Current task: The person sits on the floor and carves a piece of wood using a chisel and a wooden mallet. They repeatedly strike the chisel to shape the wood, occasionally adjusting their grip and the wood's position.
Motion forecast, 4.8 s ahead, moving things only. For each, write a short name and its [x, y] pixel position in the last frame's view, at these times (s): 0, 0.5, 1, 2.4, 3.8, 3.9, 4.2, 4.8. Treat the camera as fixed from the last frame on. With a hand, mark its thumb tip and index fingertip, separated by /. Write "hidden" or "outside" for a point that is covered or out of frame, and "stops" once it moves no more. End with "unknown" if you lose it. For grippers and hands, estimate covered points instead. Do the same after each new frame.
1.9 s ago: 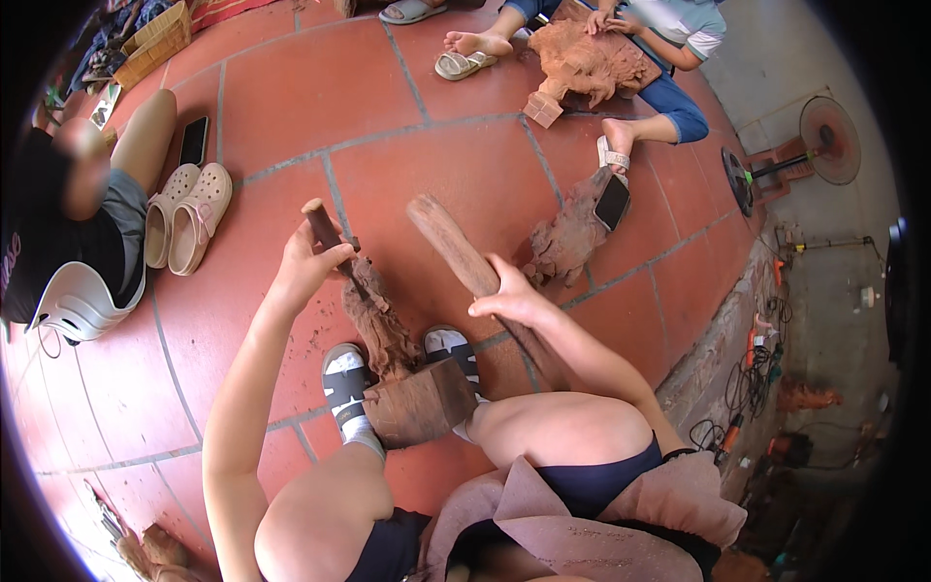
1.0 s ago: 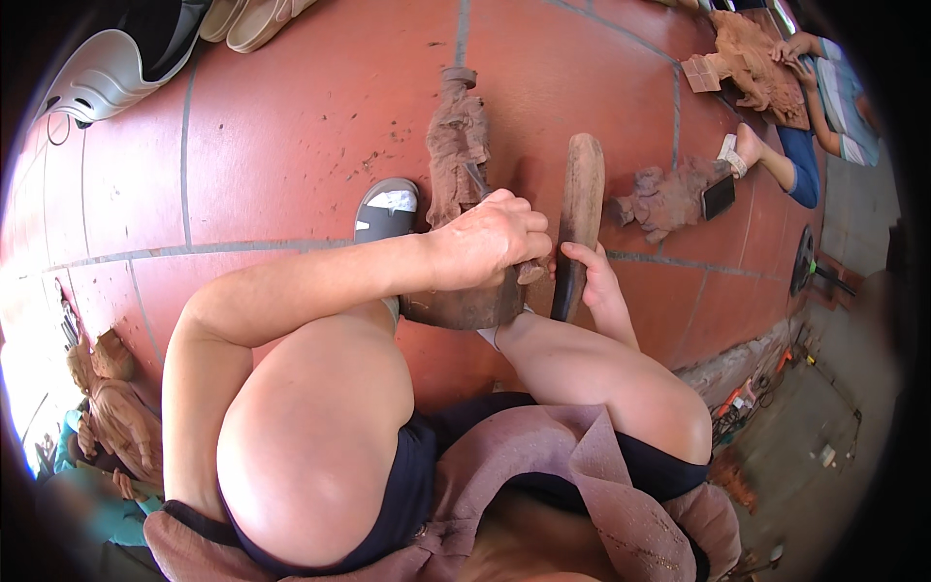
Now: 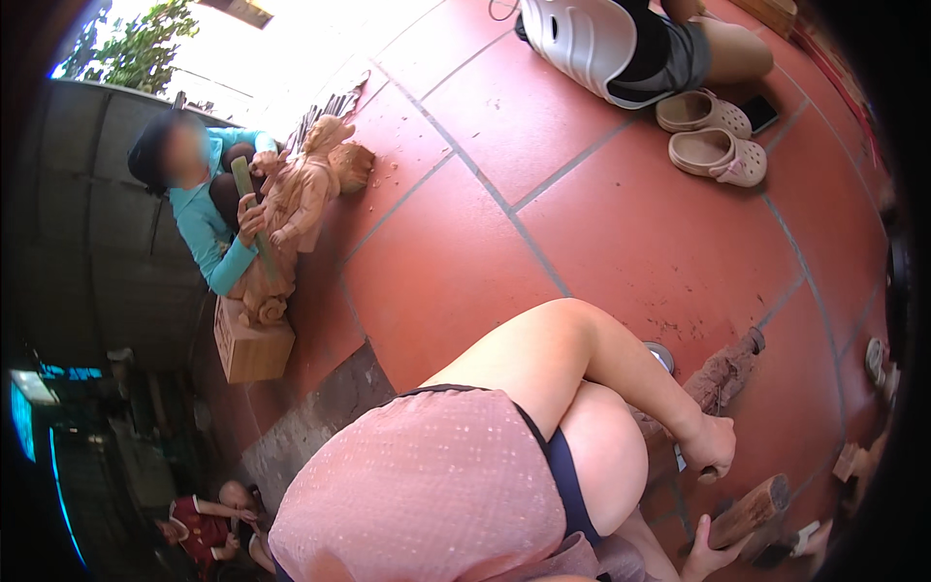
wood-handled chisel: [708, 470] [740, 453] [754, 442] [699, 433] [641, 421] [640, 421] [636, 415] [735, 317]
long wooden mallet: [739, 521] [738, 518] [748, 505] [685, 486] stops
slender wooden statue with block base: [710, 387] [710, 387] [710, 387] [710, 387] [694, 410] [694, 409] [691, 398] [680, 403]
left hand: [692, 474]/[695, 480] [726, 461]/[732, 470] [741, 451]/[747, 458] [674, 448]/[692, 435] [622, 457]/[663, 442] [622, 456]/[662, 441] [626, 445]/[656, 434] [762, 314]/[751, 319]
right hand: [707, 518]/[753, 514] [708, 514]/[751, 511] [713, 511]/[752, 506] [678, 496]/[704, 488] [682, 405]/[700, 400] [682, 404]/[700, 400] [675, 400]/[696, 387] [682, 396]/[699, 383]

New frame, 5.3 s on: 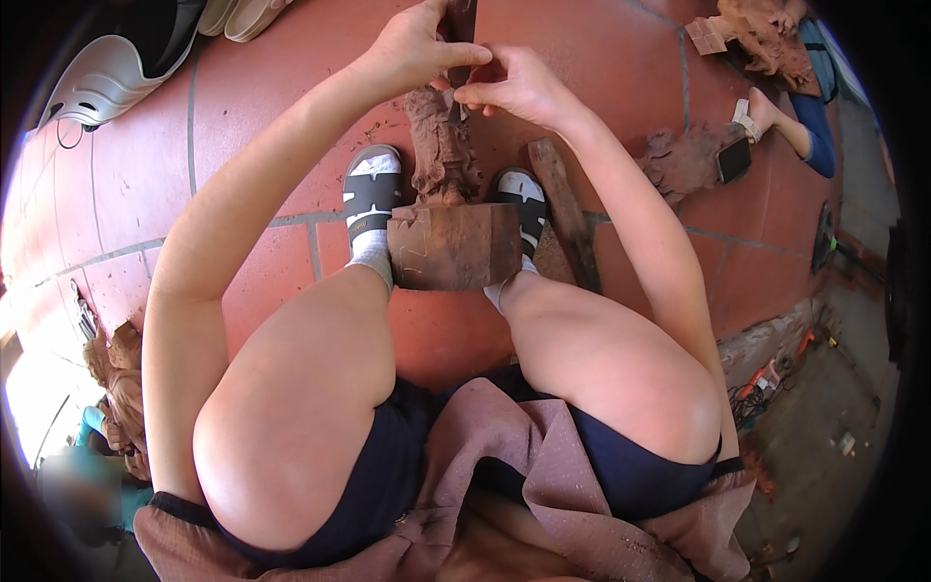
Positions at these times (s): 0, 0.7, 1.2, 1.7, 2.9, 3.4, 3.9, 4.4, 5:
left hand: [479, 56]/outside [468, 80]/[453, 41] [469, 73]/[460, 25] [467, 75]/[460, 25] [474, 62]/[469, 20] [462, 65]/[450, 21] [472, 73]/[468, 42] [472, 68]/[465, 32] [467, 60]/[475, 9]
right hand: [457, 97]/[458, 75] [442, 117]/[446, 98] [445, 113]/[447, 94] [447, 117]/[445, 97] [449, 106]/[445, 87] [442, 108]/[447, 90] [451, 113]/[454, 94] [451, 106]/[449, 89] [453, 103]/[447, 90]

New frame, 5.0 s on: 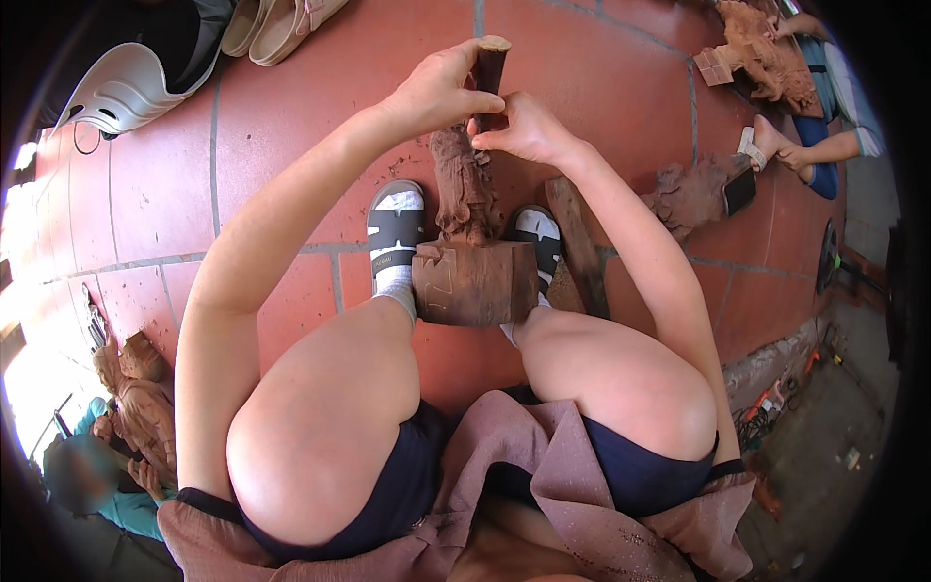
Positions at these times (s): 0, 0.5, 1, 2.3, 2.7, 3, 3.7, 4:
wood-handled chisel: [486, 89] [475, 97] [476, 101] [482, 112] [478, 112] [460, 114] stops
left hand: [493, 105]/[501, 53] [483, 110]/[491, 64] [483, 111]/[492, 73] [491, 127]/[499, 91] [489, 126]/[494, 90] [474, 129]/[476, 93] stops
right hand: [477, 144]/[471, 131] [468, 153]/[472, 136] [468, 152]/[473, 136] [471, 173]/[475, 153] stops

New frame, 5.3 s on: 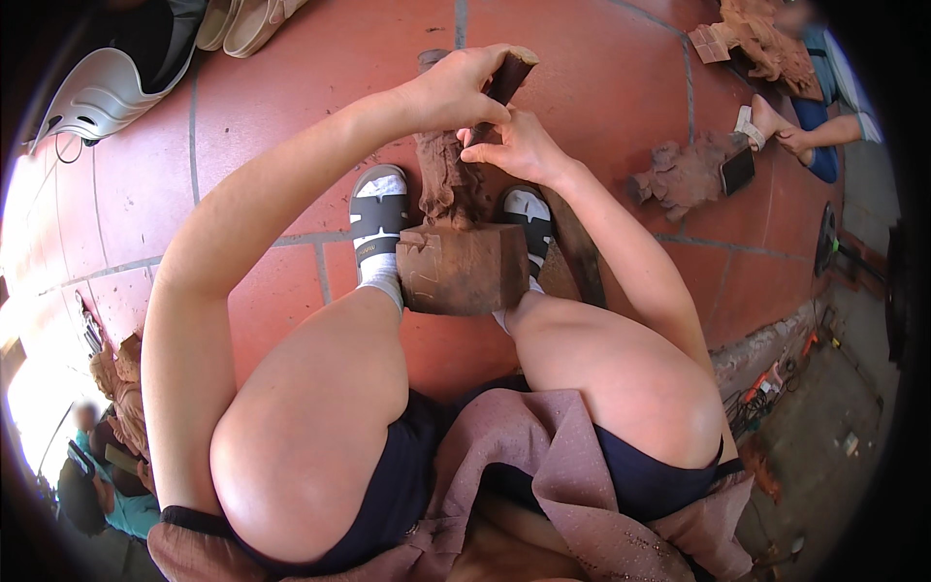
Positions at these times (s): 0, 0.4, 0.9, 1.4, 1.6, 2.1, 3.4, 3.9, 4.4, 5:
wood-handled chisel: [495, 99] [497, 100] [462, 93] [423, 87] [410, 90] [400, 90] [404, 110] [396, 95] [400, 115] [394, 104]
left hand: [503, 119]/[523, 66] [502, 121]/[525, 68] [475, 109]/[481, 77] [438, 88]/[433, 66] [423, 87]/[415, 66] [411, 89]/[401, 69] [411, 99]/[402, 86] [406, 91]/[399, 82] [406, 101]/[400, 94] [399, 93]/[394, 88]
right hand: [465, 156]/[465, 136] [470, 153]/[472, 133] [458, 151]/[464, 131] [446, 154]/[462, 139] [443, 146]/[455, 132] [442, 144]/[452, 129] [443, 158]/[454, 144] [441, 151]/[451, 136] [443, 162]/[451, 148] [442, 151]/[450, 136]

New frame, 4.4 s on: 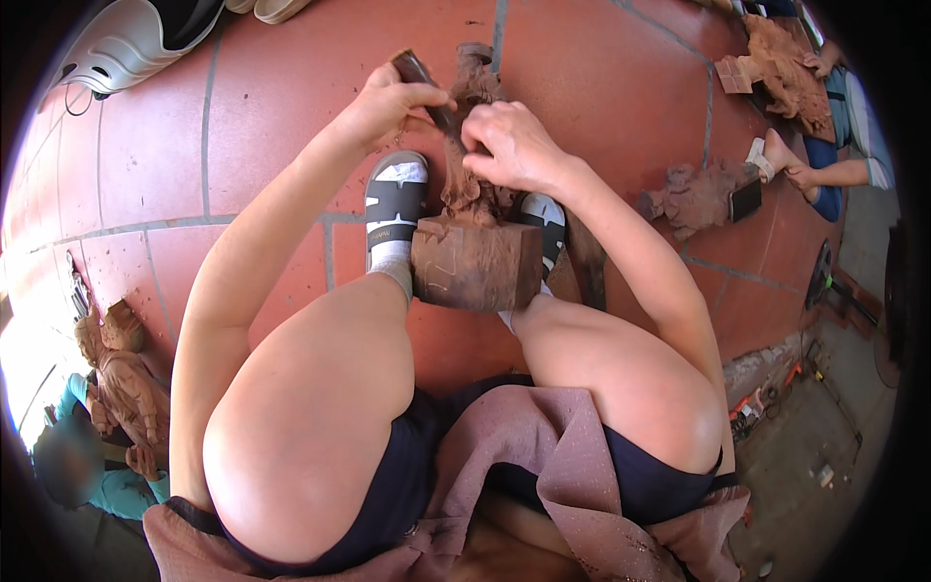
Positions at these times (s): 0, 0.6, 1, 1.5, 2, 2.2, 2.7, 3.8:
wood-handled chisel: [433, 102] [429, 89] [430, 92] [429, 94] [474, 76] [460, 79] [456, 86] [576, 128]
left hand: [443, 88]/[437, 81] [437, 79]/[431, 74] [436, 85]/[432, 77] [437, 81]/[432, 71] [490, 80]/[482, 50] [478, 86]/[472, 59] [475, 85]/[462, 62] [428, 214]/[439, 203]
right hand: [470, 154]/[479, 141] [471, 143]/[479, 130] [470, 151]/[478, 138] [469, 149]/[477, 132] [484, 146]/[497, 128] [475, 148]/[488, 126] [474, 146]/[486, 129] [540, 176]/[547, 167]

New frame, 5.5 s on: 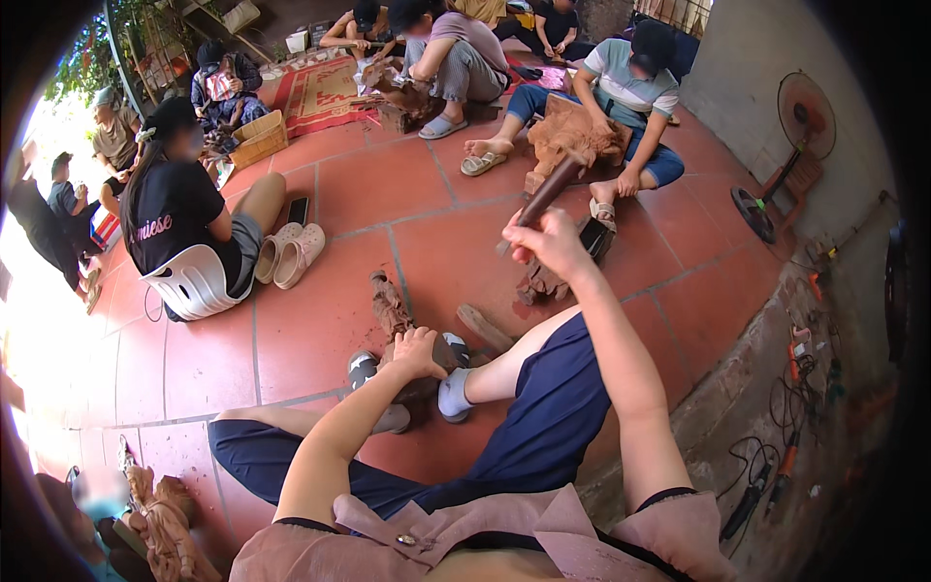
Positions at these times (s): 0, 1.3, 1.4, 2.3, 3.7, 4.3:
wood-handled chisel: [544, 196] [457, 338] [457, 339] [455, 334] [441, 342] [430, 335]
slender wooden statue with block base: [402, 338] [417, 354] [417, 354] [414, 356] [396, 351] [396, 351]
left hand: [442, 377]/[435, 332] [440, 414]/[415, 370] [440, 415]/[412, 371] [442, 417]/[410, 368] [454, 394]/[429, 349] [406, 381]/[386, 356]
right hand: [507, 232]/[512, 235] [430, 337]/[436, 334] [430, 339]/[435, 336] [429, 328]/[431, 334] [416, 340]/[421, 343] [418, 346]/[421, 339]

